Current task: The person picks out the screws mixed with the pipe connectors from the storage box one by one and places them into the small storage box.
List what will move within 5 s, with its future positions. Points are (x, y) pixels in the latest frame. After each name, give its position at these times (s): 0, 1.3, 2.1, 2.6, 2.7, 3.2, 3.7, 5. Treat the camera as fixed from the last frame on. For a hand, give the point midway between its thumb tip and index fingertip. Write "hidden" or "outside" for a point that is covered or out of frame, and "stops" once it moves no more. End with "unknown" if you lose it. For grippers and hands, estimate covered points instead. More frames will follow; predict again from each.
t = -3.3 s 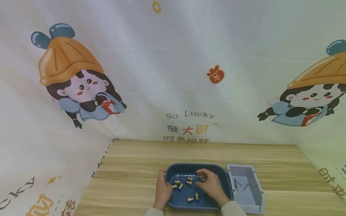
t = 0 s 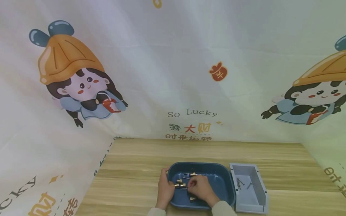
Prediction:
small silver screw: (189, 185) (214, 175) (234, 174) (237, 177) (237, 178) (237, 180) (238, 182) hidden
right hand: (184, 182) (210, 171) (229, 169) (232, 172) (232, 173) (231, 175) (231, 178) (230, 168)

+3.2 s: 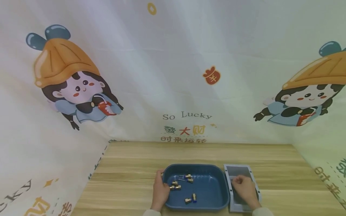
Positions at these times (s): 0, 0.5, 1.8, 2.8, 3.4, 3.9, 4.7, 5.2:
right hand: (225, 176) (226, 179) (224, 169) (208, 166) (196, 171) (188, 175) (180, 178) (179, 177)

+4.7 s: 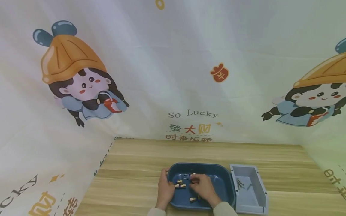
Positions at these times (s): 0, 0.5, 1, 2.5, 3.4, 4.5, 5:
small silver screw: (186, 178) (186, 178) (186, 178) (187, 185) (196, 180) (228, 174) (237, 177)
right hand: (184, 177) (183, 176) (183, 178) (184, 181) (194, 177) (224, 171) (232, 174)

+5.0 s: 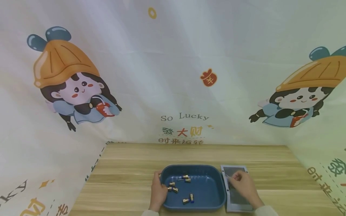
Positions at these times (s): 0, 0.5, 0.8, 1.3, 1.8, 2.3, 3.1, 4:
small silver screw: (228, 177) (230, 181) (230, 184) (230, 186) hidden hidden hidden hidden
right hand: (224, 174) (224, 178) (224, 180) (224, 182) (224, 183) (223, 178) (218, 165) (197, 166)

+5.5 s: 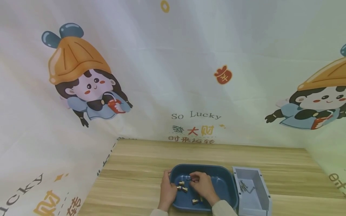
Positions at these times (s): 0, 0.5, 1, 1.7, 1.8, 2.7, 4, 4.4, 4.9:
small silver screw: (188, 180) hidden hidden hidden hidden hidden (195, 184) (202, 181) (216, 179)
right hand: (184, 174) (187, 174) (187, 174) (186, 177) (186, 176) (187, 183) (192, 180) (199, 178) (213, 177)

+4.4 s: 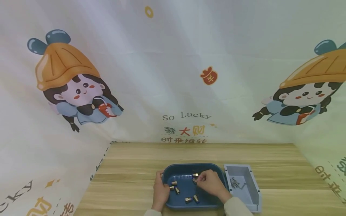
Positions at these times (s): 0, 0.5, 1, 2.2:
small silver screw: (195, 181) (209, 177) (222, 176) (233, 181)
right hand: (192, 177) (205, 176) (218, 173) (227, 179)

